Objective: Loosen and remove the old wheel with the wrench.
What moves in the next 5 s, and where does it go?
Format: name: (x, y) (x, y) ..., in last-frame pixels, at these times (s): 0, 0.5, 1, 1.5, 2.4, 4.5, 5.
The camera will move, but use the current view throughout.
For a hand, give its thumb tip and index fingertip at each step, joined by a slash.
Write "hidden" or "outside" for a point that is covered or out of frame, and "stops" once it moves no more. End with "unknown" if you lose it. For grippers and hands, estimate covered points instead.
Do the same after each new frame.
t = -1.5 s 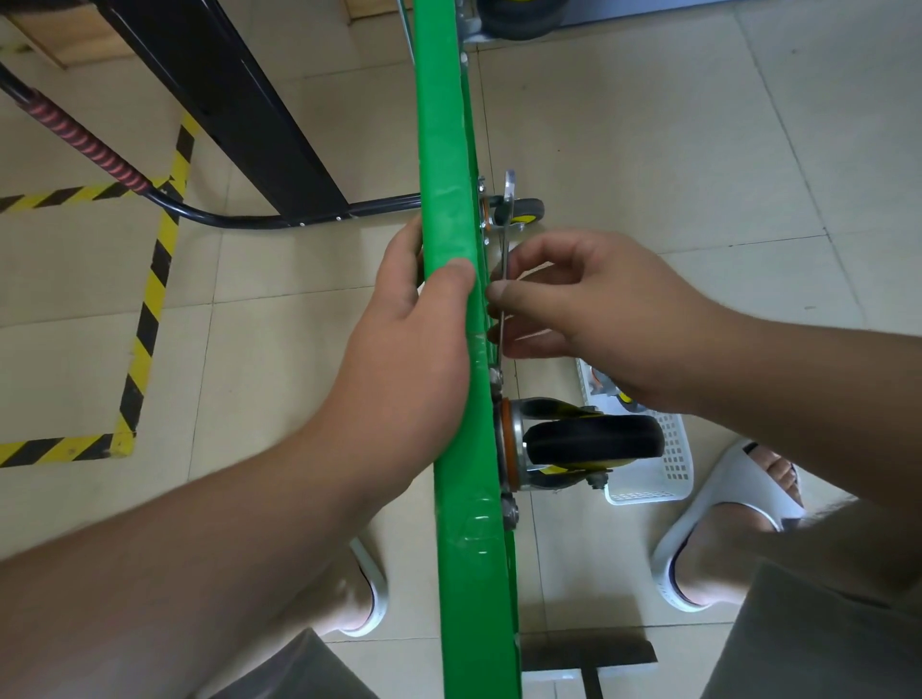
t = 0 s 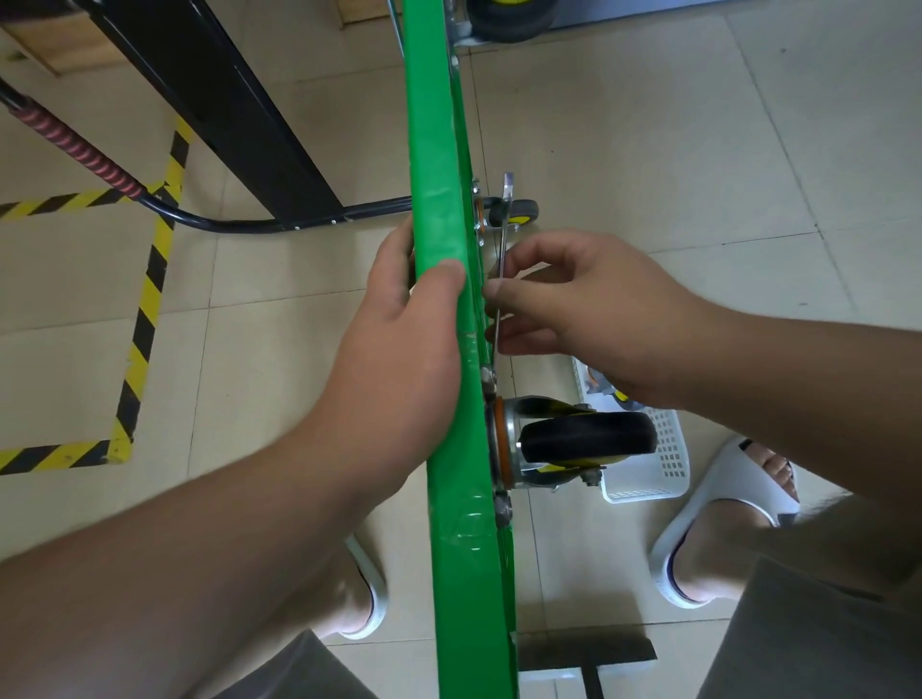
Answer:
silver wrench: (501, 271) (519, 301) (531, 278) (496, 289) (505, 303) hidden hidden
right hand: (490, 292)/(497, 294) (498, 349)/(502, 321) (521, 262)/(525, 281) (485, 288)/(493, 296) (497, 331)/(498, 306) unknown

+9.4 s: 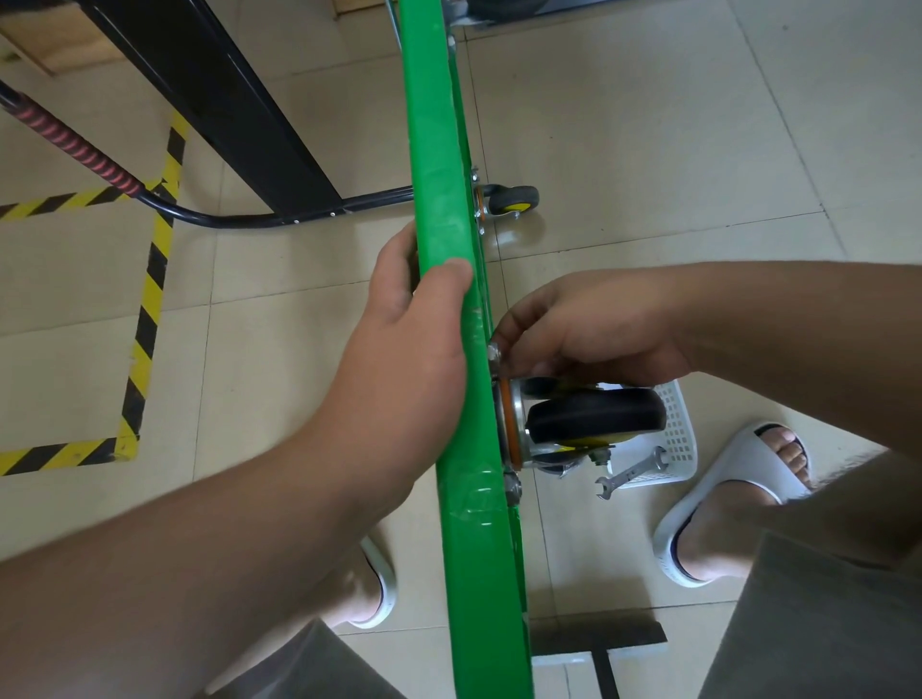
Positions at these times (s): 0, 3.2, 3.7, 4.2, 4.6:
silver wrench: (632, 473) hidden hidden hidden (598, 348)

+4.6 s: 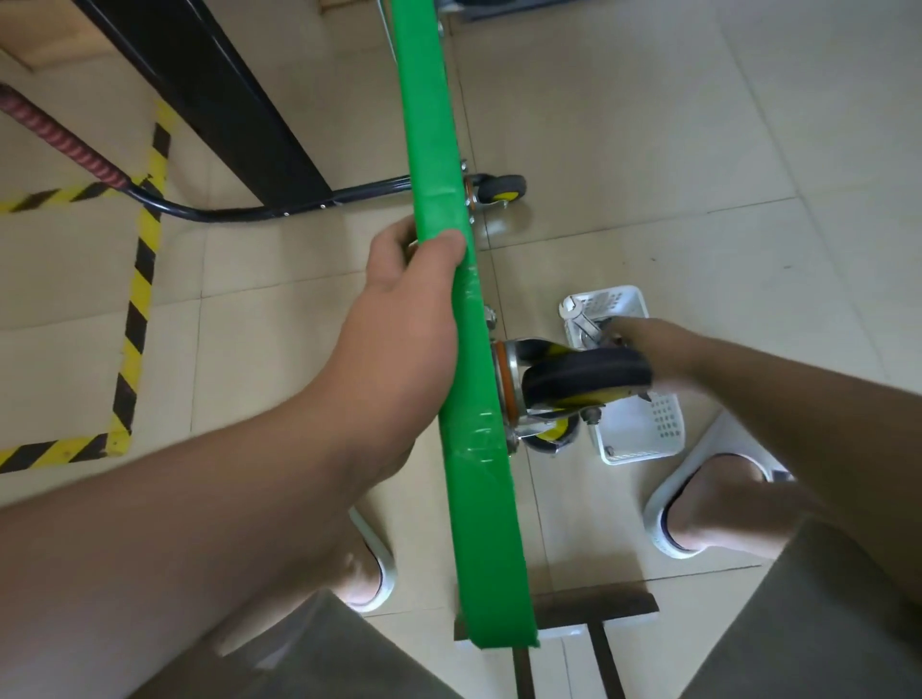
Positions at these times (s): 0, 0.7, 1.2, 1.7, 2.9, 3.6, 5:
silver wrench: (588, 326) (568, 166) (517, 175) (489, 201) (500, 171) (534, 284) (516, 180)
left hand: (462, 236)/(470, 216) (458, 233)/(462, 209) (457, 237)/(471, 211) (455, 236)/(475, 209) (443, 220)/(469, 201) (452, 238)/(468, 225) (447, 222)/(474, 209)
right hand: (611, 360)/(606, 360) (549, 182)/(533, 179) (505, 168)/(500, 172) (472, 198)/(463, 193) (488, 207)/(478, 187) (522, 298)/(502, 264) (501, 246)/(492, 199)

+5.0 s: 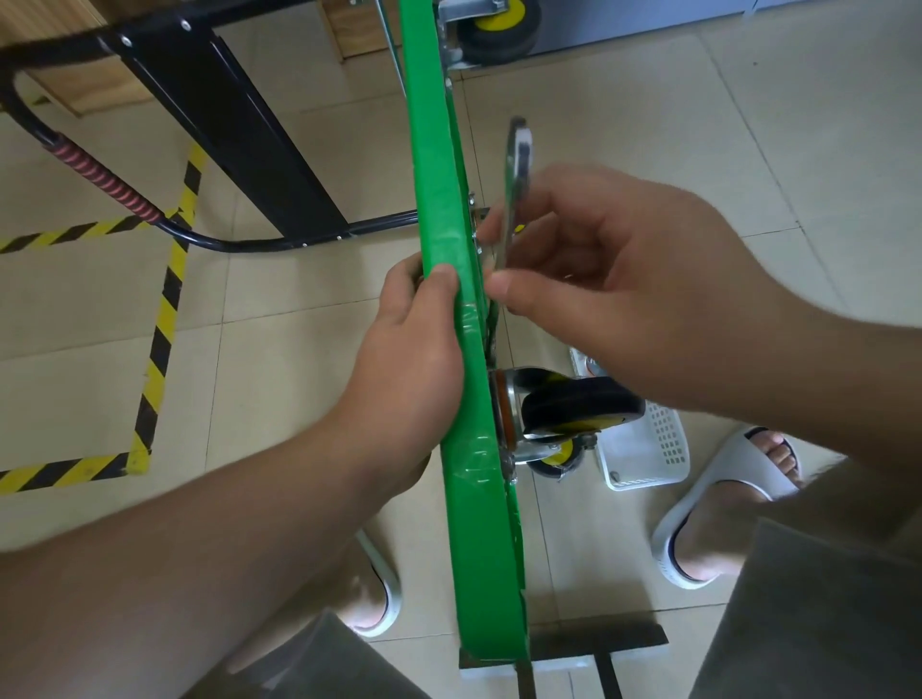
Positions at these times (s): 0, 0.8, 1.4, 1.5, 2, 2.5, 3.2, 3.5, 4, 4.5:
silver wrench: (507, 231) (522, 162) (508, 259) (500, 272) (483, 218) (514, 430) (530, 201) (520, 249) (490, 242) (520, 283)
left hand: (449, 263)/(474, 250) (453, 264)/(481, 258) (453, 264)/(478, 255) (453, 264)/(478, 255) (454, 262)/(475, 247) (453, 273)/(477, 272) (450, 265)/(479, 258) (453, 263)/(478, 256) (451, 265)/(477, 256) (449, 269)/(471, 259)
right hand: (495, 287)/(487, 246) (515, 191)/(507, 162) (503, 238)/(505, 255) (493, 252)/(497, 270) (479, 232)/(471, 215) (512, 412)/(491, 382) (528, 185)/(524, 193) (516, 229)/(516, 241) (482, 230)/(480, 233) (508, 338)/(497, 305)

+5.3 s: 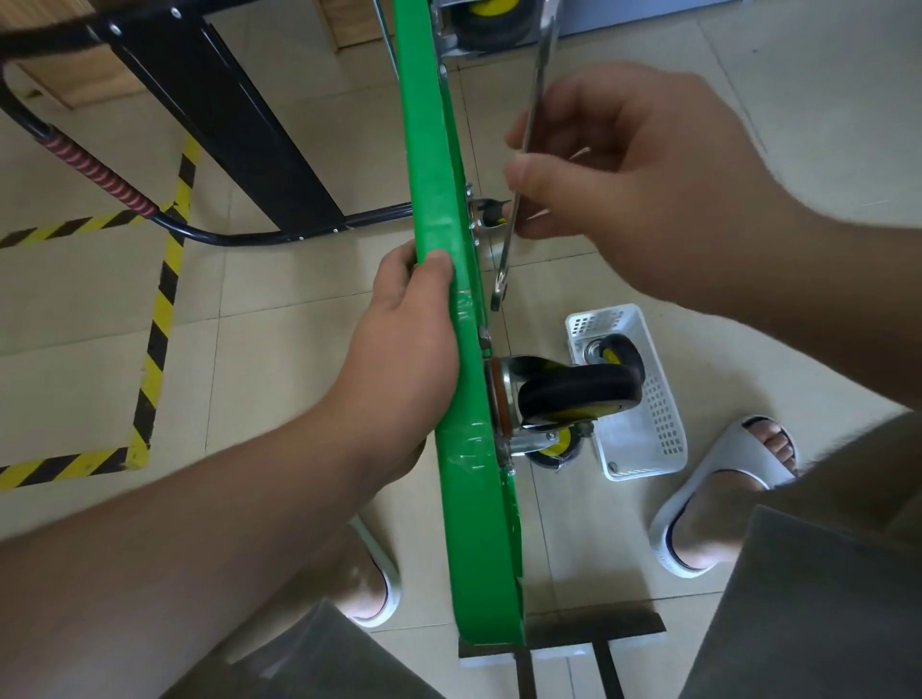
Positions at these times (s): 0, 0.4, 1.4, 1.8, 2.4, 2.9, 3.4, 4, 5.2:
silver wrench: (524, 156) (516, 228) (477, 355) (496, 366) (518, 221) (490, 241) (488, 244) (499, 232) (483, 237)
left hand: (440, 255)/(466, 245) (442, 254)/(469, 249) (456, 283)/(455, 269) (456, 290)/(459, 271) (440, 253)/(467, 250) (436, 249)/(463, 244) (435, 266)/(462, 257) (434, 279)/(458, 263) (438, 252)/(464, 242)
right hand: (518, 168)/(516, 157) (514, 207)/(515, 223) (485, 355)/(472, 330) (497, 340)/(474, 312) (516, 200)/(518, 211) (482, 226)/(483, 227) (485, 305)/(478, 272) (498, 288)/(486, 251) (476, 221)/(477, 225)

